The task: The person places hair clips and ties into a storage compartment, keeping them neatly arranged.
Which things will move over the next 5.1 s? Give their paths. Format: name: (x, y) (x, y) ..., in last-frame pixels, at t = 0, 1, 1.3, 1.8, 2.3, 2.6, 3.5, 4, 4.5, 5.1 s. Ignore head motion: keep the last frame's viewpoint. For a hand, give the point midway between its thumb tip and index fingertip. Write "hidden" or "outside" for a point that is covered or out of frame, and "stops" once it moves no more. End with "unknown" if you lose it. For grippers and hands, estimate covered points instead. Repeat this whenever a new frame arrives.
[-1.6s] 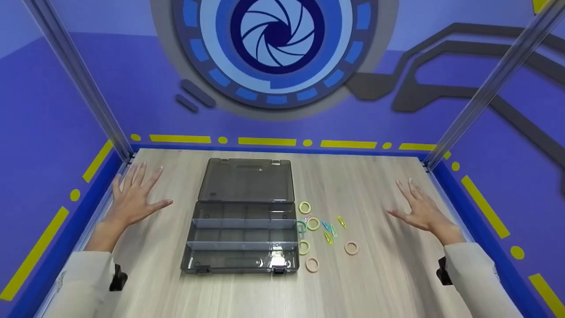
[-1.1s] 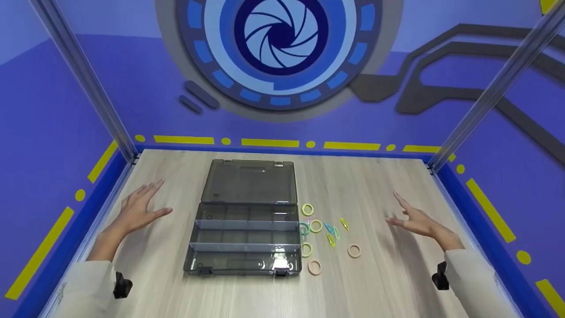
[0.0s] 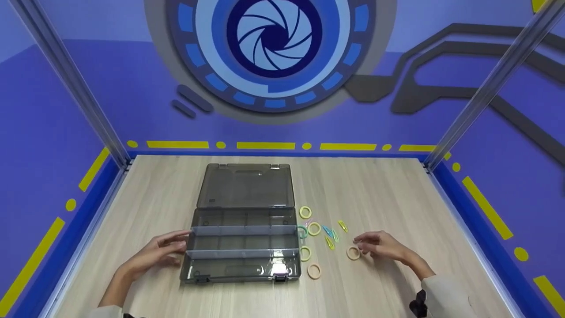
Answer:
peach hair tie: (353, 254) (353, 256) (355, 256) (354, 254) (351, 247) (348, 246) (324, 234) (306, 229) (280, 226) (248, 235)
left hand: (191, 240) (194, 251) (194, 253) stops
right hand: (360, 245) (356, 254) (357, 253) (357, 251) (354, 245) (352, 245) (329, 233) (310, 228) (286, 225) (256, 234)

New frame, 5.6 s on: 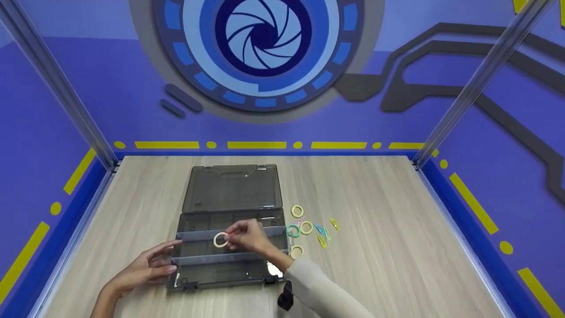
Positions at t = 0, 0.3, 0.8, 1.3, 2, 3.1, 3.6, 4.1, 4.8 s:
peach hair tie: (221, 239) (213, 243) (199, 247) (189, 253) stops
right hand: (229, 240) (220, 243) (209, 246) (199, 250) (198, 249) (271, 217) (311, 207) (323, 212) (314, 225)

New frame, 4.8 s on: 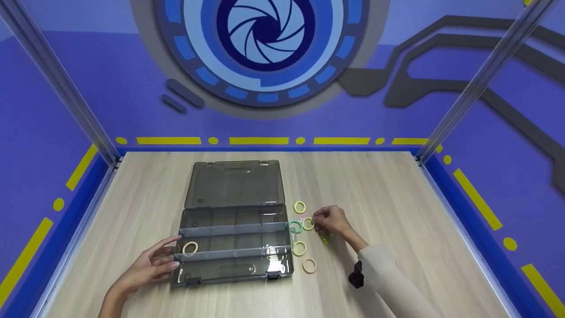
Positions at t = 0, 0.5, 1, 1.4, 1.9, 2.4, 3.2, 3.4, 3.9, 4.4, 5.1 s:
yellow hair tie: (308, 223) (307, 224) (310, 218) (309, 213) (290, 219) (263, 230) (233, 241) (226, 242) (218, 244) (210, 245) (209, 244)
right hand: (317, 221) (314, 223) (317, 217) (315, 212) (297, 217) (271, 228) (242, 240) (237, 240) (226, 243) (219, 243) (220, 241)

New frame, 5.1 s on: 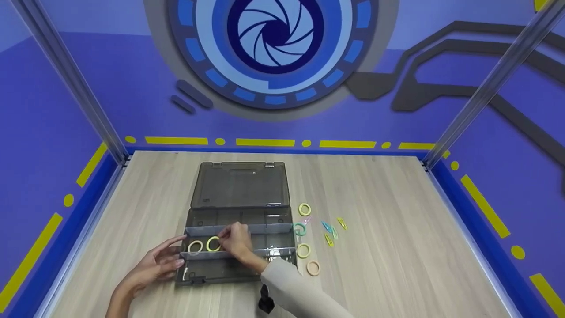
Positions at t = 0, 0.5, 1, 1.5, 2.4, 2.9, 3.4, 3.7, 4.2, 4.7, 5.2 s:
peach hair tie: (313, 268) (313, 268) (313, 268) (313, 268) (313, 268) (313, 268) (313, 268) (313, 268) (313, 267) (316, 261) (317, 257)
right hand: (225, 241) (224, 243) (239, 239) (242, 240) (285, 235) (311, 236) (321, 255) (320, 262) (316, 265) (319, 258) (321, 253)

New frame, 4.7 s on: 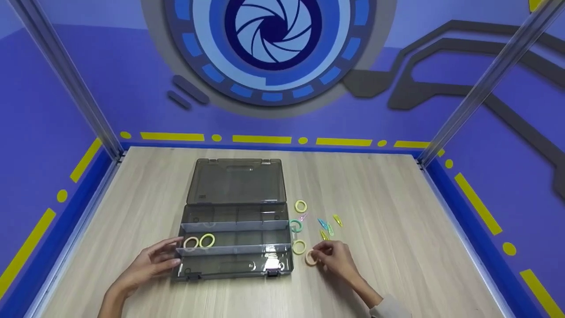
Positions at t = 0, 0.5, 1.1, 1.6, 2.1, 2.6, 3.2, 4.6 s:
peach hair tie: (312, 257) (313, 253) (306, 250) (292, 244) (281, 234) (261, 225) (238, 228) (224, 239)
right hand: (315, 254) (317, 250) (312, 247) (299, 241) (286, 232) (268, 224) (246, 228) (231, 237)

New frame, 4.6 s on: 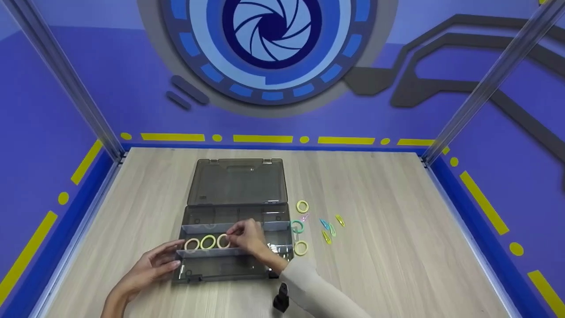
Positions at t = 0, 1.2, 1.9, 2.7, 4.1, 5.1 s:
yellow hair tie: (301, 248) (301, 248) (301, 248) (301, 248) (306, 247) (310, 226)
right hand: (231, 239) (234, 241) (254, 238) (307, 242) (311, 244) (316, 224)

